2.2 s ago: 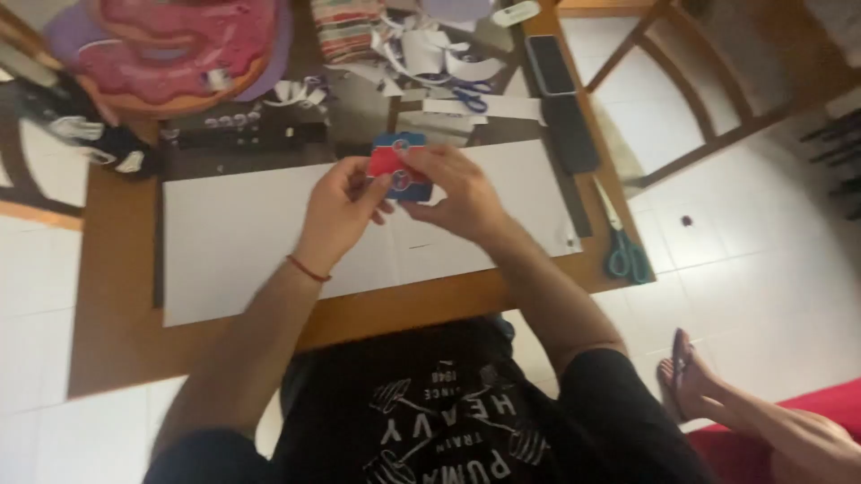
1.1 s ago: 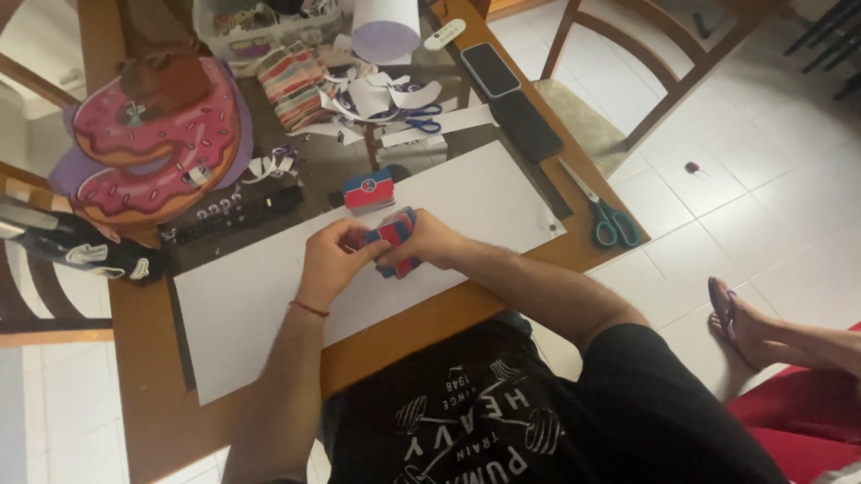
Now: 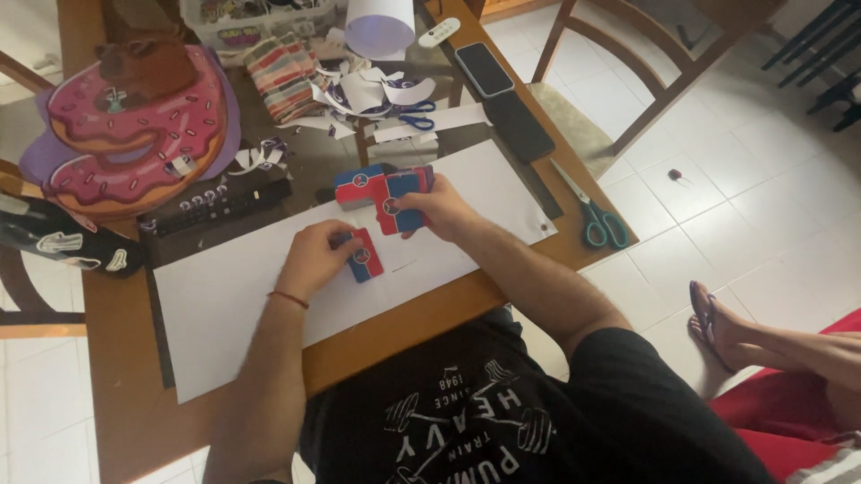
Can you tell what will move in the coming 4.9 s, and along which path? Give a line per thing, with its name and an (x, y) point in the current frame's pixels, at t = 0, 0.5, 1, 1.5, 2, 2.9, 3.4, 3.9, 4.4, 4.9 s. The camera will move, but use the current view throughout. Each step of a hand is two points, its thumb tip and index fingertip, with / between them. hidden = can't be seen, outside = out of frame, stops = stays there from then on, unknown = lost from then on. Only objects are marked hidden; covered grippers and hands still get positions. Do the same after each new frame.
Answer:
stack of red and blue paper cutouts: (402, 202) (400, 208) (392, 215) (407, 193) (400, 208) (405, 198) (395, 210) (390, 223) (403, 200) (396, 208)
red and blue paper cutout: hidden hidden (365, 225) (366, 253) (365, 258) hidden hidden hidden hidden hidden
left hand: (365, 239)/(355, 230) (362, 249)/(351, 237) (372, 225)/(360, 224) (364, 257)/(360, 233) (351, 228)/(352, 222) (364, 243)/(363, 224) (360, 250)/(350, 235) (369, 228)/(362, 214) (358, 235)/(355, 227) (350, 219)/(353, 218)
right hand: (399, 200)/(393, 186) (388, 208)/(385, 189) (372, 224)/(371, 204) (393, 191)/(391, 182) (383, 214)/(384, 196) (396, 199)/(391, 188) (386, 216)/(384, 200) (372, 237)/(374, 215) (389, 200)/(389, 191) (383, 215)/(385, 196)

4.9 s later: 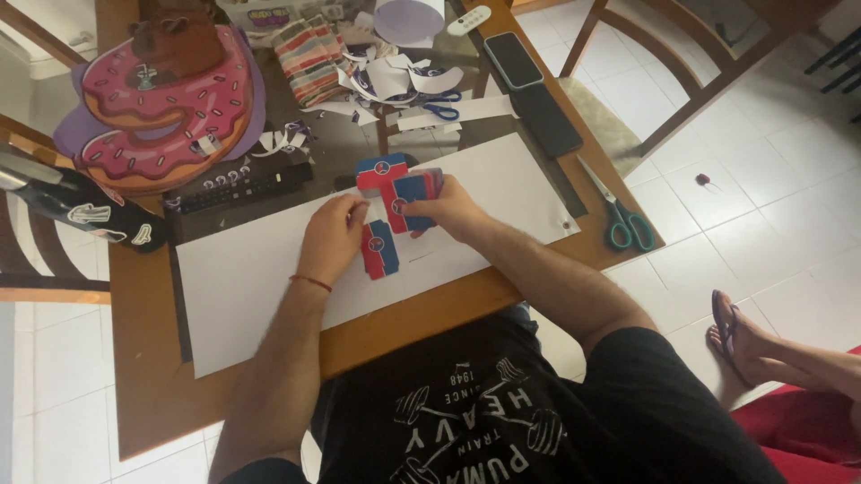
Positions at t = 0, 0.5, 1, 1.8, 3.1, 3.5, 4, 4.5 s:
red and blue paper cutout: hidden (378, 214) (376, 248) (372, 244) (372, 244) hidden hidden hidden
left hand: (366, 209)/(369, 209) (376, 211)/(366, 199) (372, 245)/(366, 223) (576, 452)/(631, 446) (387, 208)/(369, 192) (367, 229)/(364, 216) (366, 207)/(362, 208) (363, 207)/(358, 193)
right hand: (400, 208)/(403, 188) (390, 216)/(394, 202) (408, 194)/(407, 183) (400, 195)/(398, 180) (389, 224)/(390, 201) (408, 194)/(411, 178) (399, 211)/(399, 189) (391, 214)/(394, 199)

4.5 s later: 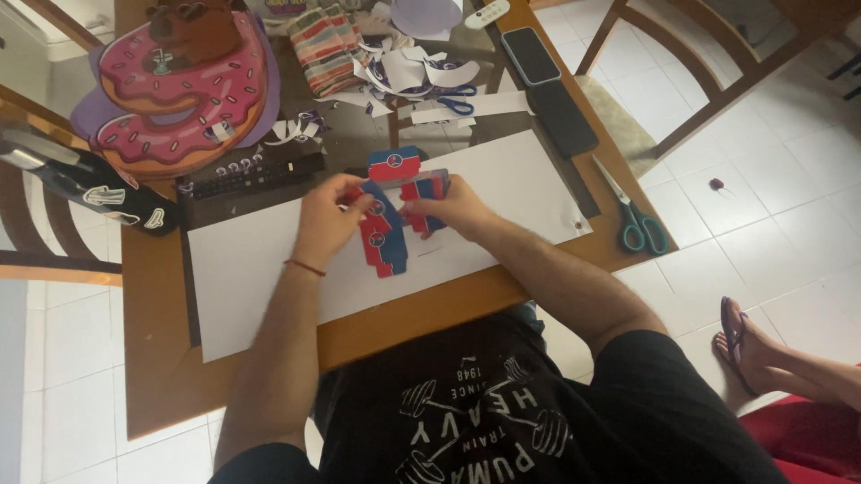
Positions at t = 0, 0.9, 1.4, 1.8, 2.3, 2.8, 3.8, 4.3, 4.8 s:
red and blue paper cutout: (375, 208) (379, 243) (379, 243) hidden hidden hidden hidden hidden hidden
red and blue paper cutout: hidden hidden (388, 211) (376, 233) (380, 240) (380, 240) hidden hidden hidden
red and blue paper cutout: hidden hidden hidden hidden hidden (363, 205) (376, 240) hidden hidden
left hand: (373, 200)/(369, 186) (369, 192)/(371, 198) (386, 205)/(377, 200) (373, 228)/(368, 209) (373, 185)/(368, 187) (360, 199)/(356, 186) (394, 204)/(381, 193) (370, 217)/(368, 212) (373, 230)/(360, 214)

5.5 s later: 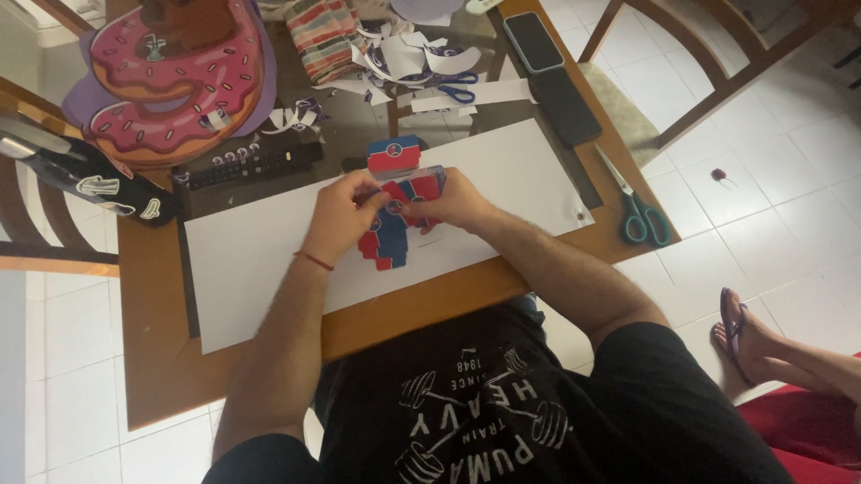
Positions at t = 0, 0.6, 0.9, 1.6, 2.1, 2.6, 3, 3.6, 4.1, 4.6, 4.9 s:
red and blue paper cutout: (391, 207) (371, 228) (372, 228) (373, 229) hidden hidden hidden hidden hidden hidden hidden
red and blue paper cutout: hidden hidden hidden (368, 190) (373, 232) (374, 235) (374, 235) hidden hidden hidden hidden
red and blue paper cutout: hidden hidden hidden hidden hidden hidden (369, 194) (377, 230) (378, 238) hidden hidden
red and blue paper cutout: hidden hidden hidden hidden hidden hidden hidden hidden hidden (370, 203) (377, 231)
left hand: (390, 197)/(384, 192) (373, 219)/(365, 204) (373, 211)/(365, 199) (364, 187)/(355, 177) (378, 226)/(365, 211) (391, 196)/(390, 183) (373, 195)/(368, 180) (388, 226)/(372, 199) (403, 197)/(386, 187) (371, 193)/(358, 178) (385, 228)/(374, 209)
right hand: (399, 210)/(402, 192) (414, 195)/(412, 174) (413, 201)/(411, 179) (402, 212)/(403, 194) (411, 200)/(407, 182) (405, 212)/(404, 198) (401, 212)/(402, 198) (410, 202)/(409, 184) (401, 213)/(404, 201) (399, 208)/(403, 196) (409, 202)/(407, 189)

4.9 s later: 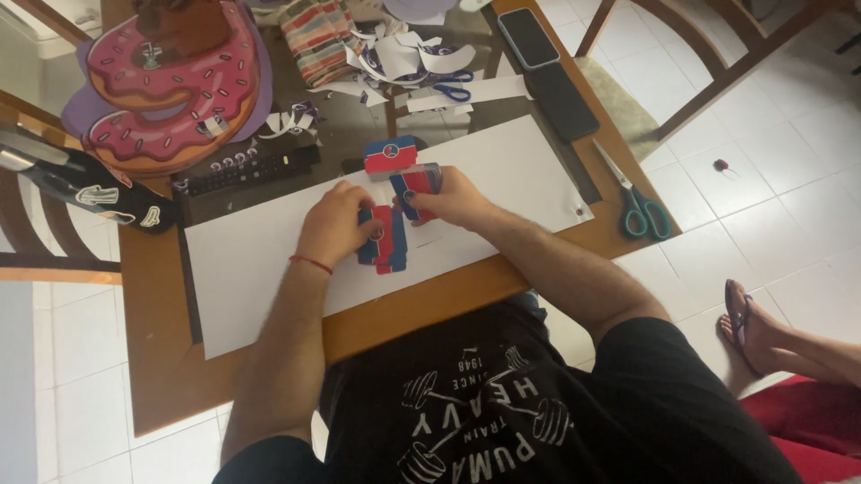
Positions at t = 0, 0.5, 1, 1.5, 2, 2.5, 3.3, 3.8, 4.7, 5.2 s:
red and blue paper cutout: hidden hidden (381, 204) (375, 225) (379, 239) (379, 239) hidden hidden hidden hidden
left hand: (383, 229)/(372, 210) (377, 187)/(372, 186) (381, 195)/(369, 185) (381, 212)/(366, 201) (376, 191)/(369, 197) (406, 206)/(386, 194) (377, 223)/(369, 214) (374, 184)/(370, 185) (381, 219)/(374, 210) (378, 190)/(375, 196)
right hand: (406, 202)/(404, 189) (406, 208)/(406, 198) (397, 217)/(402, 205) (404, 195)/(402, 179) (405, 208)/(403, 187) (395, 220)/(398, 210) (409, 199)/(406, 190) (402, 208)/(405, 200) (405, 199)/(410, 195) (404, 210)/(408, 203)

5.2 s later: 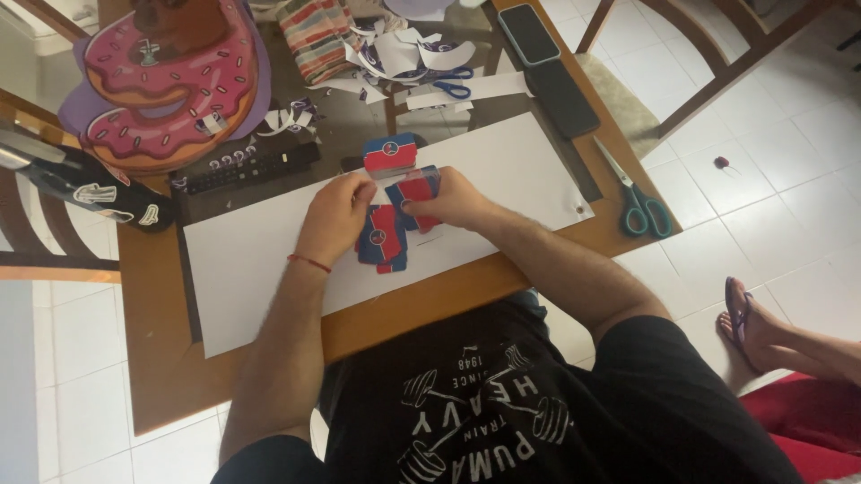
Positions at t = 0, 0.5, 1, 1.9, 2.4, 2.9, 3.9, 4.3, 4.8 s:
red and blue paper cutout: hidden (390, 211) (378, 233) (380, 238) hidden hidden hidden hidden hidden
red and blue paper cutout: hidden hidden hidden (394, 213) (368, 216) (373, 233) hidden hidden hidden
red and blue paper cutout: hidden hidden hidden hidden hidden hidden (368, 202) (375, 234) (376, 239)
left hand: (377, 188)/(374, 193) (390, 200)/(385, 187) (377, 218)/(374, 206) (395, 204)/(389, 193) (362, 203)/(361, 193) (372, 224)/(361, 212) (363, 188)/(354, 180) (379, 225)/(363, 208) (402, 207)/(387, 190)

